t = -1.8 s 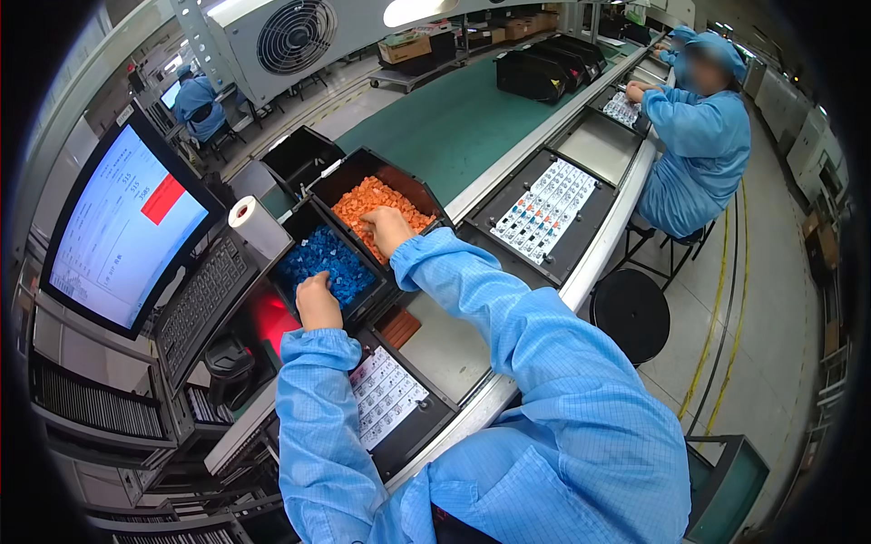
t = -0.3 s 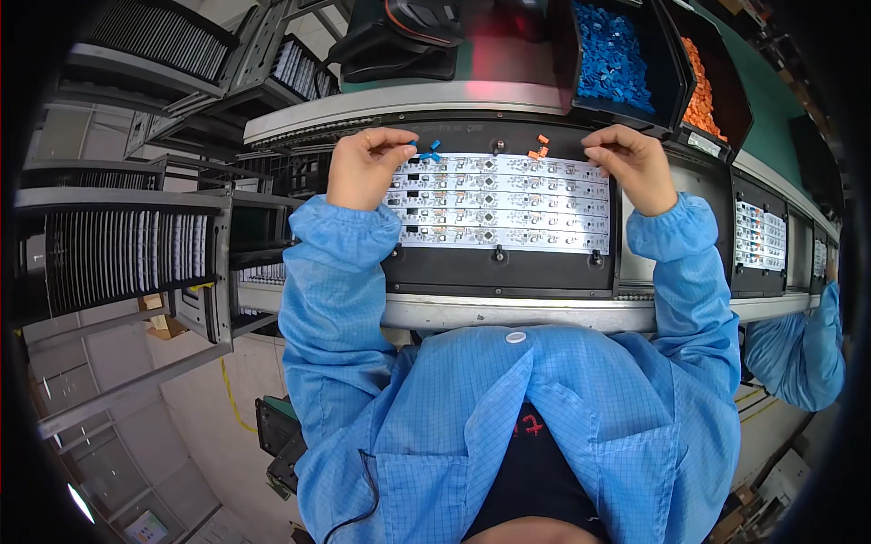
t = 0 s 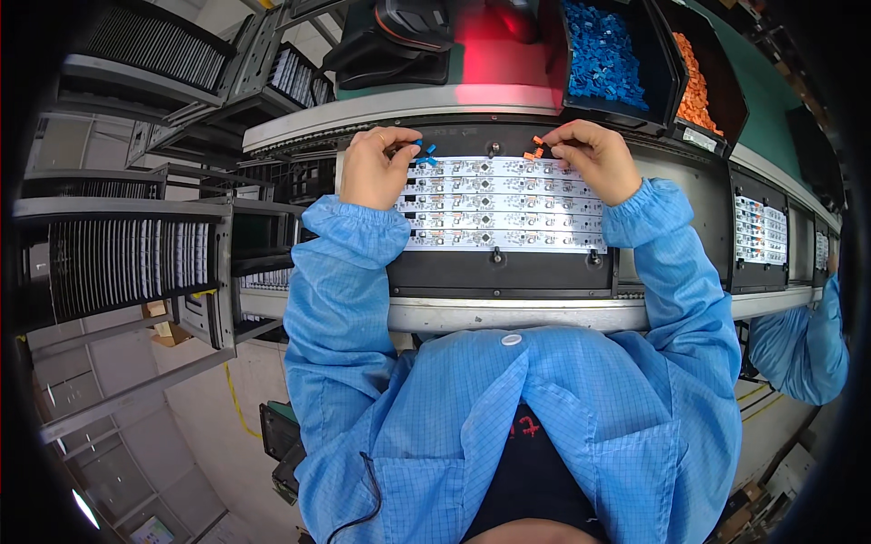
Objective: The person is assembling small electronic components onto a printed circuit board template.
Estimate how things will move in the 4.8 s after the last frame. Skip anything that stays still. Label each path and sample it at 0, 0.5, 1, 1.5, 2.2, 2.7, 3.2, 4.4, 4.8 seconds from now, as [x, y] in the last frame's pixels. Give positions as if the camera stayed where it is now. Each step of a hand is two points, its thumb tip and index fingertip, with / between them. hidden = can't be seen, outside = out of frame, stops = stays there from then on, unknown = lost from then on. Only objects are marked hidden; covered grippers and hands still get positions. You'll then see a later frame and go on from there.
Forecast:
left hand: [410, 150]/[412, 136] [425, 172]/[429, 162] [418, 162]/[419, 153] [425, 168]/[430, 156] [427, 165]/[438, 157] [427, 167]/[443, 160] [431, 146]/[434, 136] [411, 142]/[421, 132] [430, 165]/[433, 155]
right hand: [557, 151]/[549, 143] [573, 161]/[560, 153] [541, 158]/[530, 155] [604, 154]/[593, 141] [627, 152]/[614, 145] [619, 152]/[610, 141] [516, 162]/[502, 154] [479, 156]/[470, 148] [565, 130]/[559, 115]

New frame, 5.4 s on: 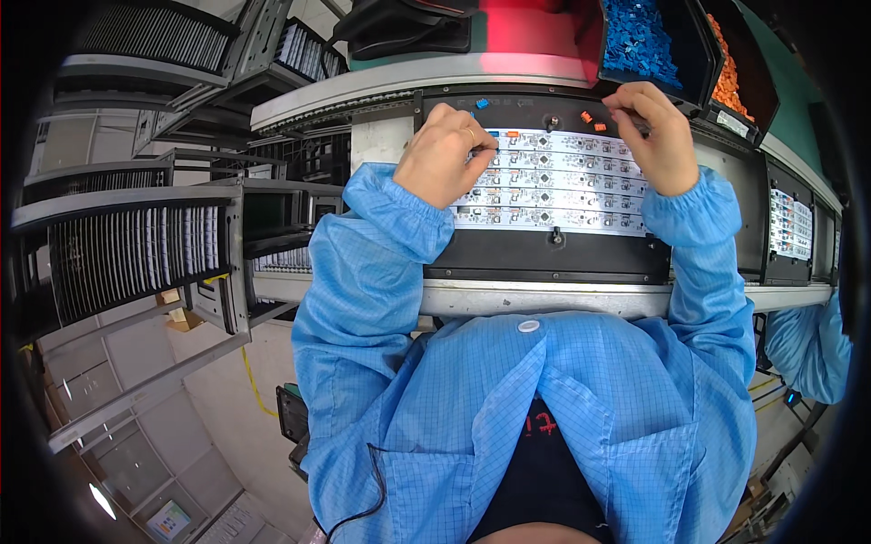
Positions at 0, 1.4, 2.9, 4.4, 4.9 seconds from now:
small blue component: hidden [471, 116] hidden [522, 170] [522, 170]
left hand: [486, 154]/[491, 143] [462, 121]/[460, 113] [496, 166]/[501, 158] [499, 109]/[497, 98] [491, 105]/[491, 103]
right hand: [620, 112]/[613, 99] [599, 160]/[586, 145] [602, 110]/[596, 94] [554, 169]/[552, 156] [546, 165]/[540, 149]

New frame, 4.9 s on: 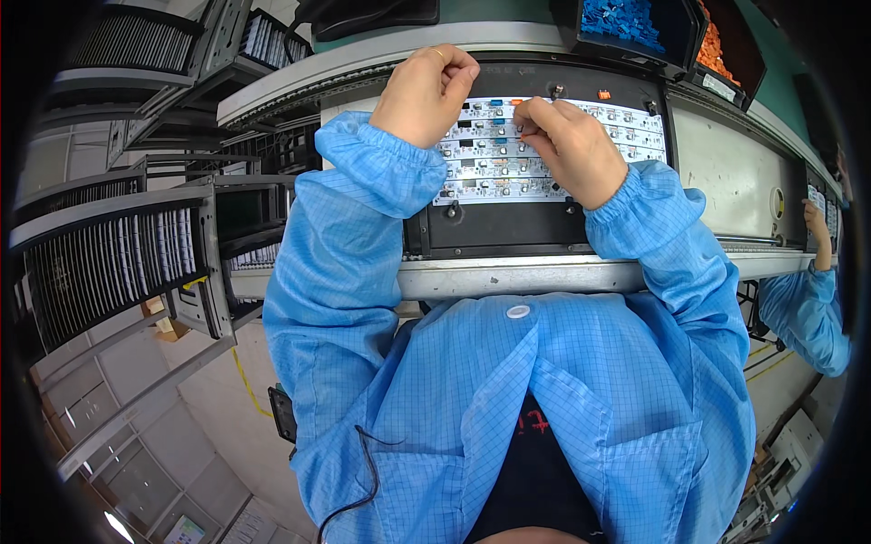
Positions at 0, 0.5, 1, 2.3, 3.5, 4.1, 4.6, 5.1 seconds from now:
small orange component: [520, 128] [523, 138] hidden [571, 140] stops
small orange component: [604, 95] [604, 95] [604, 95] hidden [556, 157] [563, 158] stops
left hand: [470, 75]/[469, 72] [475, 79]/[478, 74] [482, 104]/[487, 98] [505, 168]/[513, 162] [603, 9]/[598, 8] [477, 124]/[479, 112] [506, 182]/[512, 171] [523, 190]/[532, 179]
right hand: [532, 133]/[525, 117] [533, 134]/[531, 118] [544, 142]/[538, 127] [666, 138]/[660, 127] [563, 157]/[562, 141] [568, 165]/[560, 150] [724, 64]/[720, 45] [721, 51]/[717, 39]

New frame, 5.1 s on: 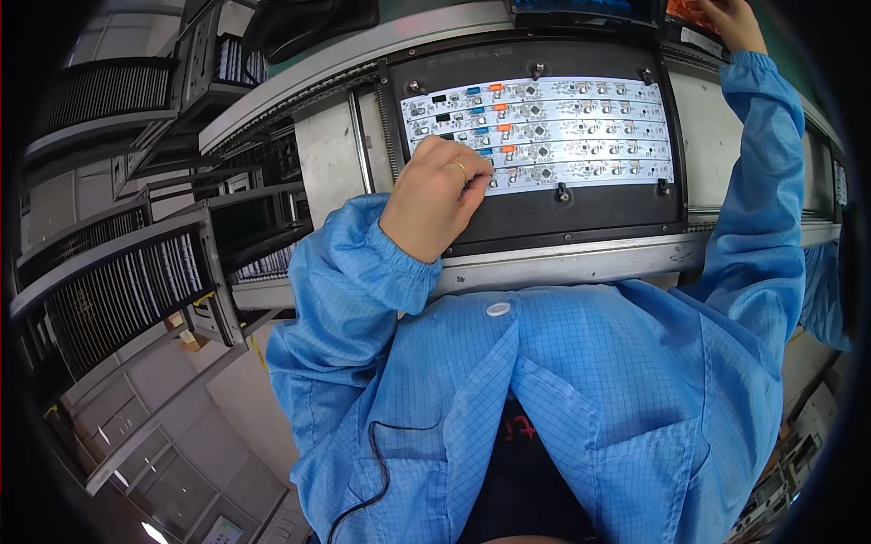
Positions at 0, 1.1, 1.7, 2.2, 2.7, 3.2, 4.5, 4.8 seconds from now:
black carrier tray with white circuit board: [542, 135] [542, 135] [542, 135] [552, 130] [622, 118] [767, 143] stops
black slotted carrier tray: hidden hidden hidden hidden hidden [272, 420] [364, 402] [366, 414]
small blue component: hidden [493, 172] [493, 172] [493, 172] [512, 170] hidden hidden hidden
small orange component: hidden [517, 166] [517, 168] [525, 167] [546, 164] hidden hidden hidden
left hand: [479, 183]/[486, 171] [427, 177]/[453, 159] [379, 181]/[395, 157] [383, 178]/[405, 154] [434, 160]/[470, 134] [318, 154]/[278, 125] [359, 460]/[369, 460] [359, 464]/[367, 453]
right hand: [701, 0]/outside [533, 168]/[520, 148] [529, 166]/[523, 151] [571, 159]/[551, 146] [499, 339]/[478, 347] [399, 288]/[394, 278] [365, 369]/[362, 354] [373, 395]/[367, 388]

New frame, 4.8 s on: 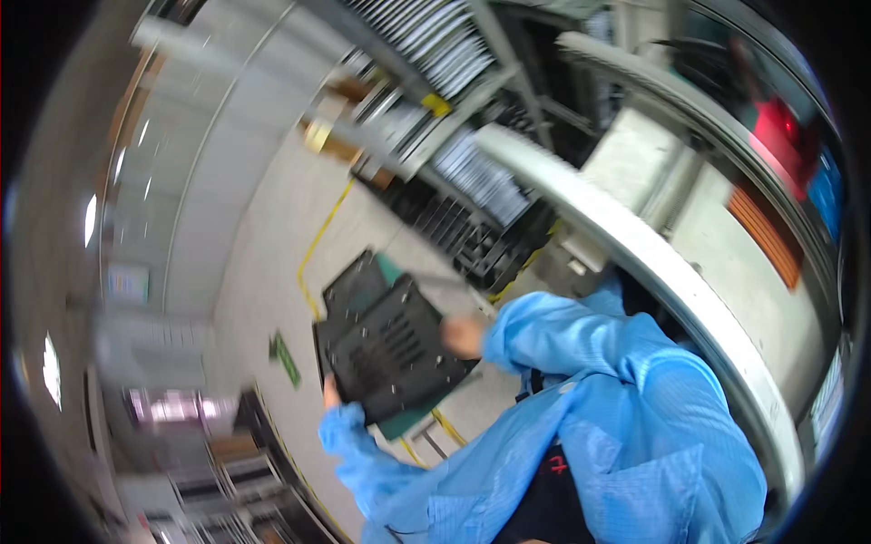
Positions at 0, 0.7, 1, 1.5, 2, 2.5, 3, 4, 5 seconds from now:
black slotted carrier tray: [392, 351] [708, 228] [765, 248] [761, 232] [751, 229] [761, 243] stops
white circuit board panel: hidden hidden hidden hidden hidden outside hidden [786, 214] [753, 233]
left hand: [327, 382]/[340, 381] [547, 166]/[546, 156] [673, 161]/[662, 165] [679, 153]/[664, 157] [649, 90]/[617, 58] outside unknown
right hand: [441, 342]/[436, 332] [765, 332]/[777, 286] [782, 353]/[793, 321] [780, 341]/[788, 311] [779, 334]/[789, 306] [795, 319]/[799, 301] [837, 330]/[830, 290] [832, 287]/[821, 262] [804, 279]/[811, 266]

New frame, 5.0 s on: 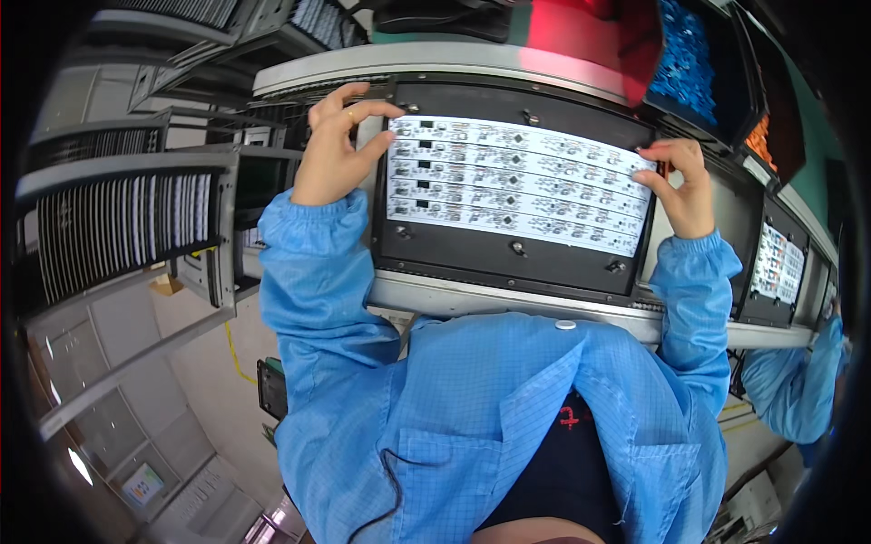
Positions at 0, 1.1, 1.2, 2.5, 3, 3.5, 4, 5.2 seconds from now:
white circuit board panel: [517, 181] [533, 183] [536, 183] [531, 140] [531, 143] [531, 143] [541, 152] [528, 189]
left hand: [381, 139]/[392, 117] [379, 127]/[382, 125] [381, 128]/[384, 128] [362, 113]/[376, 113] [361, 113]/[377, 112] [363, 113]/[376, 112] [365, 112]/[377, 112] [418, 143]/[422, 118]
right hand: [640, 175]/[646, 154] [662, 176]/[666, 153] [674, 181]/[679, 152] [589, 244]/[600, 237] [590, 242]/[602, 236] [595, 236]/[605, 233] [648, 195]/[646, 174] [669, 167]/[675, 150]

